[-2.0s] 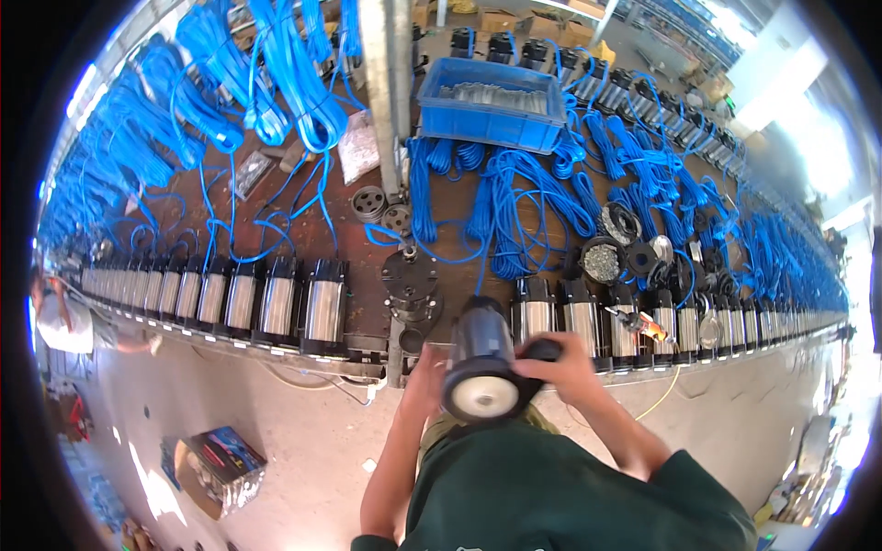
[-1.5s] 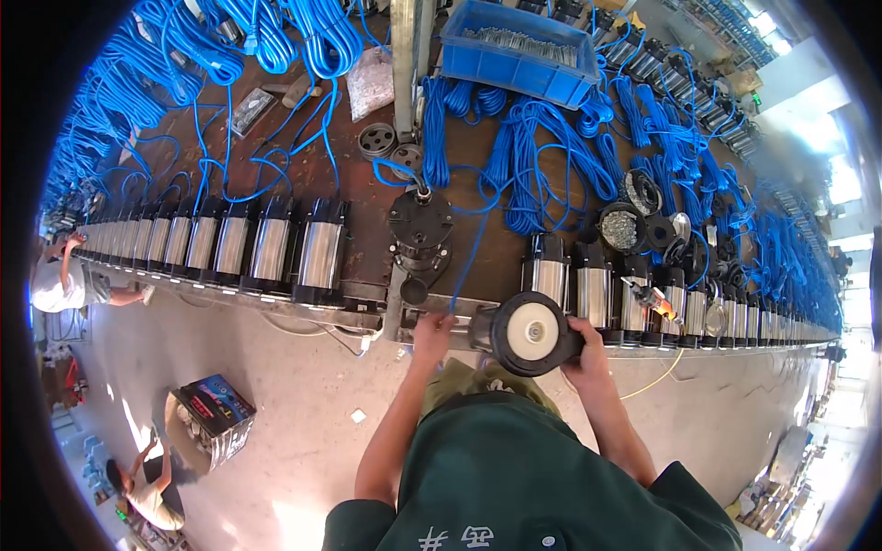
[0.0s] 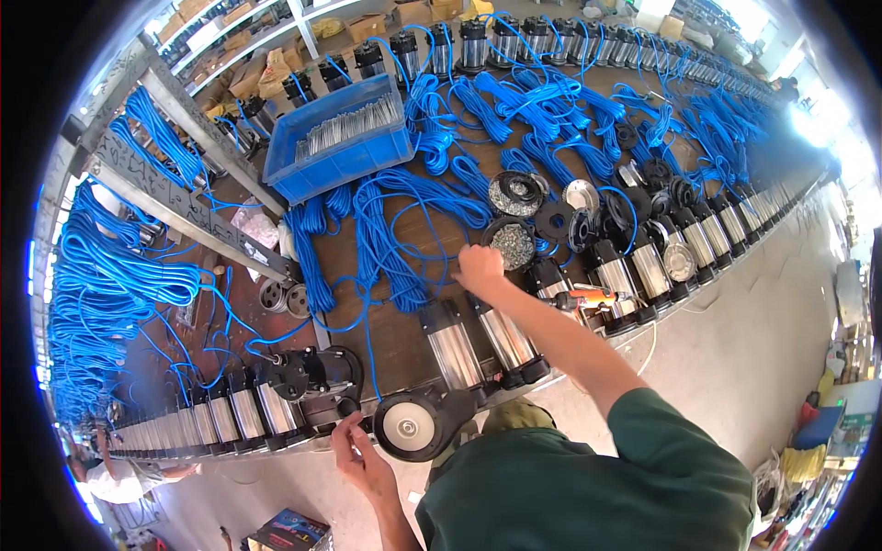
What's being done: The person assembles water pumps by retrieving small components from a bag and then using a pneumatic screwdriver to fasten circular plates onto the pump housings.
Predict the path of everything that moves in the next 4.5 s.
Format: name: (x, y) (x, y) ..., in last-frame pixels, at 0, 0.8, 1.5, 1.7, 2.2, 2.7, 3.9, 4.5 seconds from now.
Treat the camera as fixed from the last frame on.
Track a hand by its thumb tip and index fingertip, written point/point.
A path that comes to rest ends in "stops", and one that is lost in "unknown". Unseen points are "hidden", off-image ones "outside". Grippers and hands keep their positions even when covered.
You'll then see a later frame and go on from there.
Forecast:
black circular cover plate: hidden (402, 321) (446, 336) (478, 335) (496, 357) (412, 390) (407, 425) (410, 425)
left hand: (356, 430)/(358, 420) (395, 320)/(383, 298) (408, 351)/(422, 320) (457, 350)/(450, 317) (498, 392)/(474, 343) (434, 426)/(397, 380) (441, 455)/(375, 425) (434, 452)/(378, 424)
right hand: (458, 272)/(473, 259) (514, 199)/(522, 195) (516, 182)/(513, 184) (487, 295)/(480, 286) (494, 326)/(476, 326) (462, 396)/(454, 375) (444, 426)/(435, 392) (443, 426)/(430, 393)

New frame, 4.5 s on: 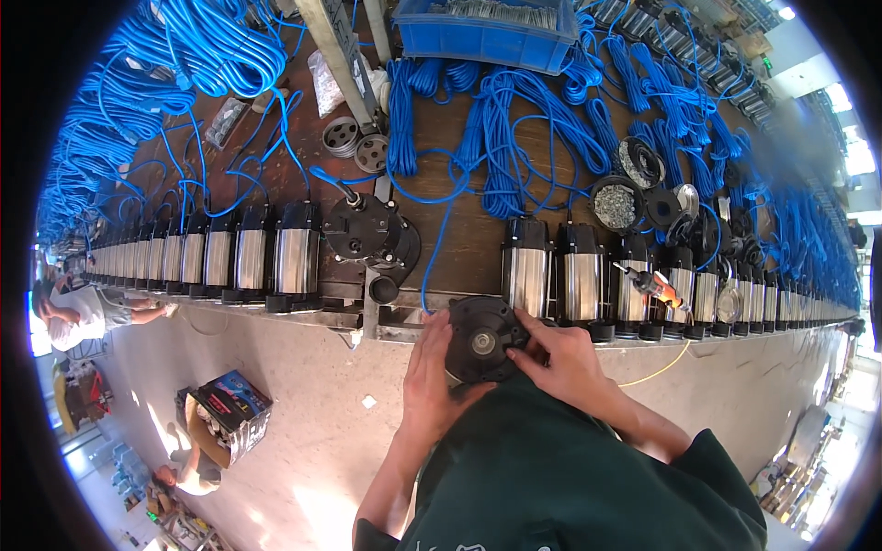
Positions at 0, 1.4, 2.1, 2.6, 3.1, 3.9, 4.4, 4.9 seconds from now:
orange pneumatic screwdriver: (683, 286) (683, 286) (681, 292) (651, 284) (711, 324) (696, 410) (700, 401) (736, 396)
small silver screws: hidden hidden (623, 310) hidden hidden hidden (607, 144) (649, 160)
left hand: (489, 379)/(453, 326) (473, 374)/(457, 360) (614, 286)/(634, 295) (637, 327)/(648, 319) (630, 166)/(636, 172) (597, 156)/(591, 147) (611, 148)/(604, 147) (650, 154)/(649, 160)
right hand: (517, 354)/(519, 312) (625, 172)/(627, 170) (662, 287)/(652, 287) (646, 262)/(630, 270) (716, 314)/(701, 296) (688, 406)/(683, 390) (687, 398)/(681, 381) (727, 389)/(725, 364)

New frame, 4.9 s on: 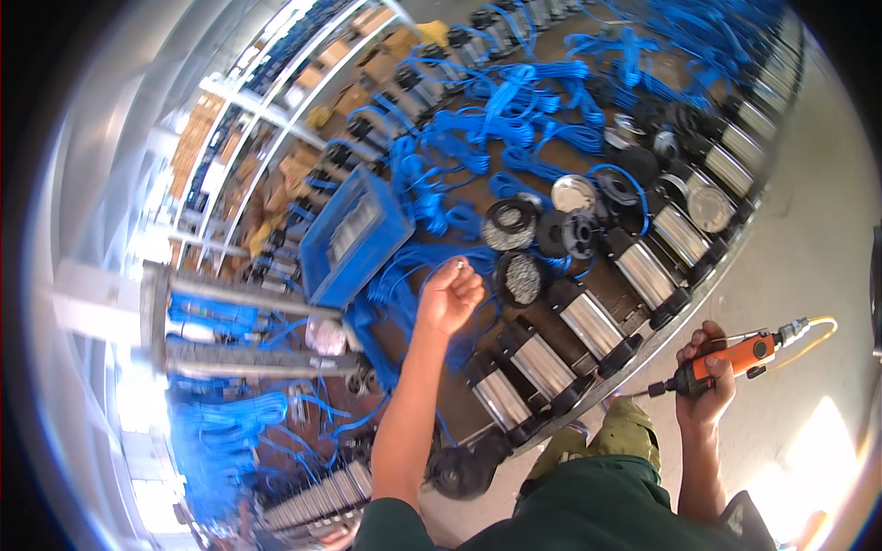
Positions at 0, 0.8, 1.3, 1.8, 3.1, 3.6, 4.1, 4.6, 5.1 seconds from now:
orange pneumatic screwdriver: (726, 364) (506, 373) (488, 381) (494, 377) (502, 367) (494, 379) (527, 397) (510, 409) (519, 411)
small silver screws: (460, 266) (409, 477) (411, 489) (424, 470) hidden hidden (460, 510) (446, 506) (451, 502)
left hand: (455, 263)/(461, 266) (396, 482)/(403, 471) (414, 492)/(404, 485) (427, 476)/(425, 469) (487, 486)/(431, 472) (489, 485)/(431, 473) (450, 506)/(451, 499) (438, 511)/(442, 504) (449, 507)/(453, 500)
right hand: (715, 360)/(704, 325) (365, 493)/(344, 464) (361, 500)/(338, 473) (383, 486)/(360, 471) (414, 464)/(401, 452) (415, 469)/(392, 456) (412, 504)/(392, 487) (401, 520)/(381, 504) (409, 522)/(391, 507)

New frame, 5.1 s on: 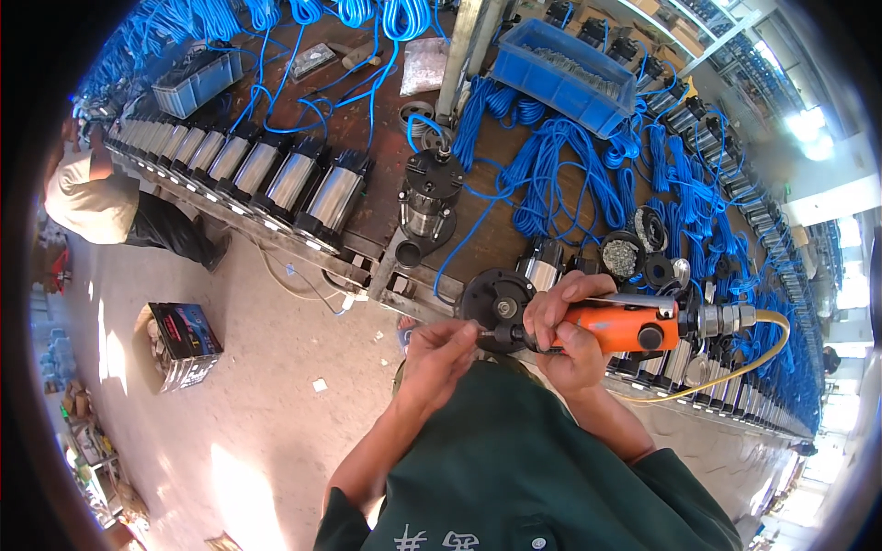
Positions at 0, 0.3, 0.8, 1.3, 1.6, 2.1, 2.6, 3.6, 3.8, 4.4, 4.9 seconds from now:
orange pneumatic screwdriver: (620, 326) (580, 321) (561, 328) (555, 334) (568, 327) (622, 272) (614, 277) (648, 277) (651, 279) (633, 270) (584, 254)
small silver screws: (480, 329) hidden hidden hidden hidden hidden (437, 278) (504, 276) (504, 276) (505, 262) hidden
left hand: (474, 332)/(481, 329) (489, 346)/(489, 321) (492, 343)/(491, 320) (493, 345)/(487, 315) (482, 338)/(476, 312) (406, 304)/(417, 294) (432, 276)/(440, 271) (486, 264)/(496, 271) (490, 267)/(500, 270) (503, 250)/(505, 268) (498, 249)/(500, 266)
right hand: (562, 326)/(574, 290) (525, 320)/(534, 290) (504, 331)/(509, 306) (496, 335)/(501, 314) (514, 326)/(515, 292) (575, 265)/(584, 239) (566, 270)/(575, 243) (604, 269)/(612, 229) (607, 268)/(616, 232) (581, 256)/(596, 225) (529, 253)/(536, 230)

